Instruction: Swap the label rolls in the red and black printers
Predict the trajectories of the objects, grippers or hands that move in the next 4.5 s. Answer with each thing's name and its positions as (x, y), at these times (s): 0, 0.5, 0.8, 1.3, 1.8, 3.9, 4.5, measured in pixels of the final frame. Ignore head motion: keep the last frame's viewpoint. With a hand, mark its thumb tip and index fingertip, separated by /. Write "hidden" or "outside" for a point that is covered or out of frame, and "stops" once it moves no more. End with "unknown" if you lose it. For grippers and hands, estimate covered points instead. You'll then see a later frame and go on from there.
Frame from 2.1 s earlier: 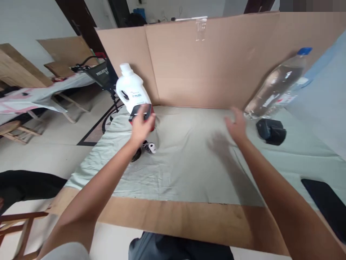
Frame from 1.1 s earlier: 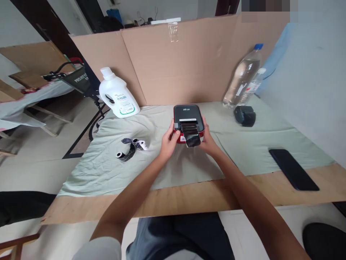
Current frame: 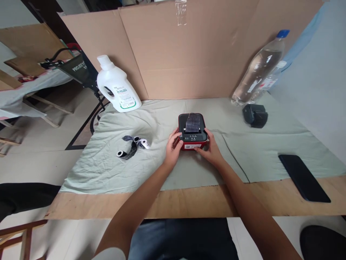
black label roll with white core: hidden hidden hidden hidden hidden (140, 108) (134, 124)
left hand: (183, 140)/(183, 133) (178, 133)/(181, 137) (179, 133)/(180, 138) (179, 133)/(181, 138) (192, 139)/(184, 123) (171, 128)/(171, 125) (175, 132)/(170, 125)
right hand: (195, 148)/(203, 128) (195, 147)/(202, 130) (196, 147)/(202, 130) (195, 146)/(202, 129) (203, 141)/(202, 128) (131, 111)/(134, 110) (124, 128)/(124, 120)

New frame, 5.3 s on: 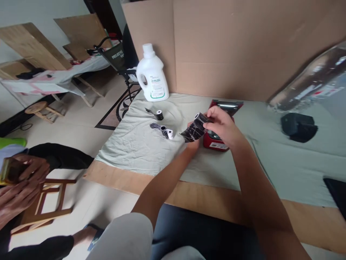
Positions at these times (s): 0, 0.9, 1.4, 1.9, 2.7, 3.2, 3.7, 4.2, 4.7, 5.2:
black patterned label roll: (200, 121) (224, 128) (224, 131) hidden hidden hidden hidden hidden hidden hidden
right hand: (201, 128)/(207, 119) (226, 128)/(219, 125) (242, 106)/(244, 102) (240, 129)/(244, 118) (241, 129)/(235, 121) (241, 130)/(239, 122) stops

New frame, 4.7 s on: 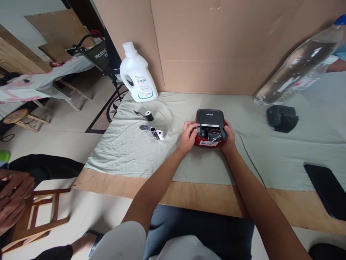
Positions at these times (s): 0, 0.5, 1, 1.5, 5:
red label printer with black lid: (210, 128) (210, 128) (210, 128) (208, 128) (148, 105)
black label roll with white core: (149, 116) (149, 116) (149, 116) (143, 117) (129, 138)
left hand: (196, 129)/(200, 126) (196, 128)/(199, 126) (186, 121)/(188, 118) (142, 119)/(143, 114) (180, 172)/(185, 158)
right hand: (224, 126)/(221, 119) (223, 126)/(222, 119) (224, 126)/(222, 119) (223, 125)/(221, 119) (270, 123)/(307, 112)

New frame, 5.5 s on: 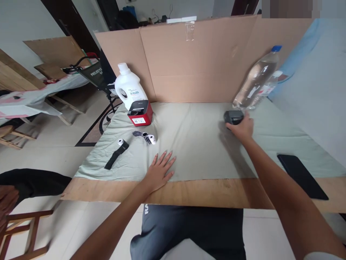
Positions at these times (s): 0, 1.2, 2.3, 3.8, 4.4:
small black label printer: (234, 118) (193, 128) stops
left hand: (172, 171)/(176, 159) (172, 173)/(175, 160) (187, 128)/(187, 125) stops
right hand: (225, 126)/(244, 112) (186, 132)/(201, 120) (201, 124)/(200, 118) stops

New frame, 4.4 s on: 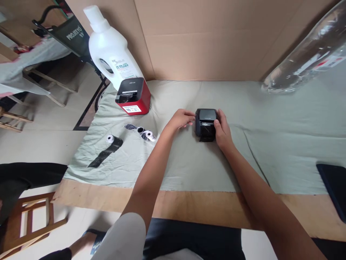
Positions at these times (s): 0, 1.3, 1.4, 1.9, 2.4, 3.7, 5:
thick black label roll: hidden (207, 120) (207, 120) (207, 120) (207, 120) (144, 160) (129, 142)
left hand: (195, 120)/(196, 119) (198, 109)/(198, 102) (200, 109)/(198, 102) (202, 111)/(198, 102) (202, 103)/(201, 103) (140, 151)/(147, 142) (134, 144)/(129, 134)
right hand: (215, 120)/(216, 108) (216, 119)/(215, 110) (215, 119)/(215, 110) (215, 118)/(211, 111) (216, 118)/(211, 112) (227, 114)/(219, 112) (224, 116)/(218, 115)

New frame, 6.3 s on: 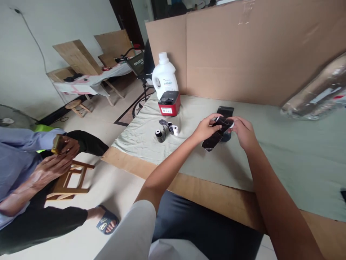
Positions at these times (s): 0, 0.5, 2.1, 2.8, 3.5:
left hand: (224, 126)/(224, 117) (223, 132)/(213, 119) (226, 144)/(227, 132) (224, 147)/(231, 150) (225, 147)/(232, 151)
right hand: (233, 118)/(227, 121) (224, 122)/(225, 118) (228, 122)/(226, 120) (233, 118)/(231, 118) (224, 125)/(225, 121)

